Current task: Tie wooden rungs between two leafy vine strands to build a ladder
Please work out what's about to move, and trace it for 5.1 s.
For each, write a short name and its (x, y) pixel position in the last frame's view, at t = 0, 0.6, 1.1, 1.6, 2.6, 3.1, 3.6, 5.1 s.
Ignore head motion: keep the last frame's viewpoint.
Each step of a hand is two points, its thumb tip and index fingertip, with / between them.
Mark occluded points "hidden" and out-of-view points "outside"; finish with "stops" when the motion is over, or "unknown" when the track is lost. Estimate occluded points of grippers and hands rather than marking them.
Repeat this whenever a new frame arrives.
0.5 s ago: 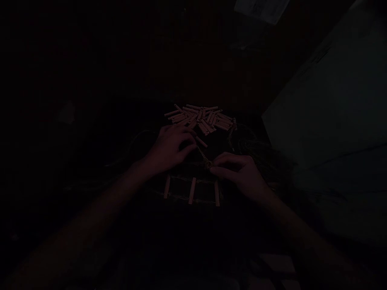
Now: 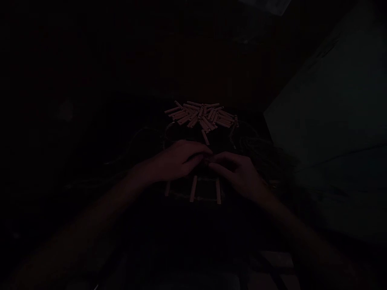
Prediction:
left hand: (205, 157)/(214, 157) (205, 160)/(206, 162) (203, 157)/(203, 160) (203, 156)/(203, 159) (208, 162)/(204, 166) (206, 159)/(202, 165) (202, 166)/(201, 169) (205, 167)/(205, 167)
right hand: (210, 166)/(209, 163) (211, 167)/(207, 166) (211, 169)/(206, 170) (212, 170)/(207, 171) (207, 173)/(205, 169) (207, 172)/(206, 167) (209, 170)/(208, 168) (210, 170)/(209, 171)

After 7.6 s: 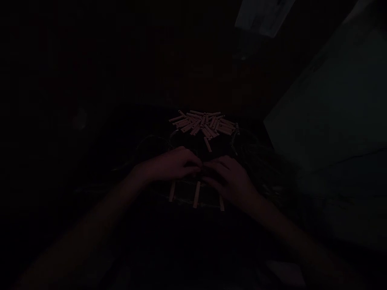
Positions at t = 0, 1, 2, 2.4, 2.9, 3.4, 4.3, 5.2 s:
leafy vine strand: (201, 172) (202, 175) (201, 174) (201, 175) (208, 175) (211, 177) (210, 179) (210, 180)
right hand: (205, 177)/(204, 169) (204, 177)/(206, 176) (202, 176)/(203, 179) (202, 177)/(203, 179) (214, 173)/(214, 169) (219, 173)/(218, 164) (221, 175)/(221, 173) (222, 181)/(221, 180)

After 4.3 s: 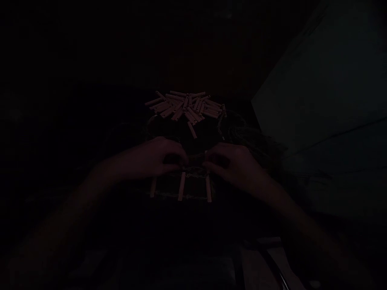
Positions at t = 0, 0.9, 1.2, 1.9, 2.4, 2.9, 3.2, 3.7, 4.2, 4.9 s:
left hand: (183, 167)/(190, 167) (182, 167)/(188, 171) (181, 168)/(188, 171) (181, 167)/(187, 167) (180, 167)/(187, 166) (190, 166)/(193, 167) (190, 165)/(193, 166) (193, 167)/(192, 166) (193, 166)/(195, 165) (193, 171)/(197, 170)
right hand: (206, 164)/(206, 161) (207, 169)/(206, 169) (206, 177)/(208, 173) (206, 176)/(208, 173) (206, 176)/(209, 173) (194, 172)/(197, 173) (197, 168)/(197, 170) (200, 168)/(199, 167) (200, 168)/(206, 160) (203, 173)/(203, 165)

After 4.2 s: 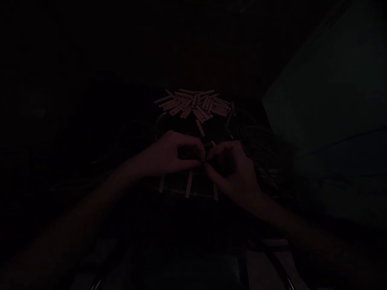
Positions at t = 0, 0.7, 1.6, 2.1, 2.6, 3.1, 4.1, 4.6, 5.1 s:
left hand: (202, 163)/(204, 162) (201, 168)/(206, 168) (198, 169)/(205, 170) (195, 174)/(202, 174) (196, 172)/(204, 172) (197, 173)/(200, 174) (205, 172)/(205, 173) (201, 168)/(204, 168) (203, 170)/(205, 172)
right hand: (208, 166)/(214, 157) (211, 170)/(212, 163) (207, 172)/(212, 155) (205, 176)/(208, 157) (206, 173)/(210, 157) (203, 174)/(206, 159) (209, 169)/(213, 152) (206, 170)/(213, 151) (207, 173)/(212, 155)

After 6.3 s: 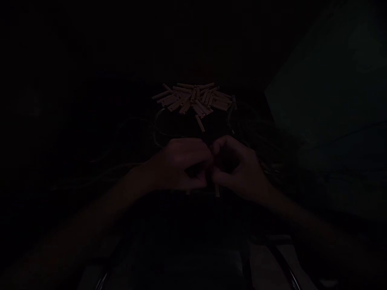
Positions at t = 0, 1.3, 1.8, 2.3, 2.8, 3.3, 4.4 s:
leafy vine strand: (211, 163) (199, 160) (202, 162) (207, 162) (203, 158) (204, 164) (207, 164)
left hand: (204, 168)/(208, 173) (197, 162)/(198, 168) (200, 166)/(201, 172) (206, 165)/(197, 171) (205, 164)/(198, 171) (205, 168)/(196, 176) (208, 169)/(198, 176)
right hand: (210, 172)/(213, 158) (203, 162)/(201, 158) (205, 165)/(207, 163) (207, 164)/(207, 161) (203, 157)/(202, 160) (202, 165)/(209, 163) (201, 173)/(207, 162)

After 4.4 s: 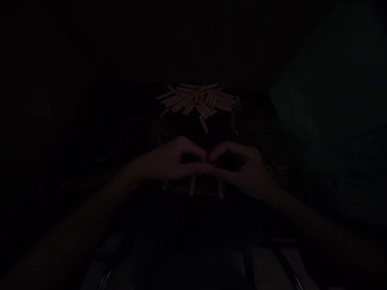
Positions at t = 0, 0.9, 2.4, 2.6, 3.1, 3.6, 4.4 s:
leafy vine strand: (211, 165) (210, 166) (207, 162) (207, 162) (206, 161) (205, 160) (205, 157)
left hand: (212, 170)/(201, 176) (211, 170)/(202, 180) (209, 166)/(200, 173) (208, 165)/(200, 174) (209, 166)/(202, 173) (204, 164)/(204, 169) (197, 160)/(200, 164)
right hand: (205, 174)/(211, 163) (209, 173)/(221, 168) (205, 167)/(211, 164) (206, 166)/(211, 164) (206, 165)/(210, 161) (204, 165)/(207, 158) (214, 151)/(214, 145)

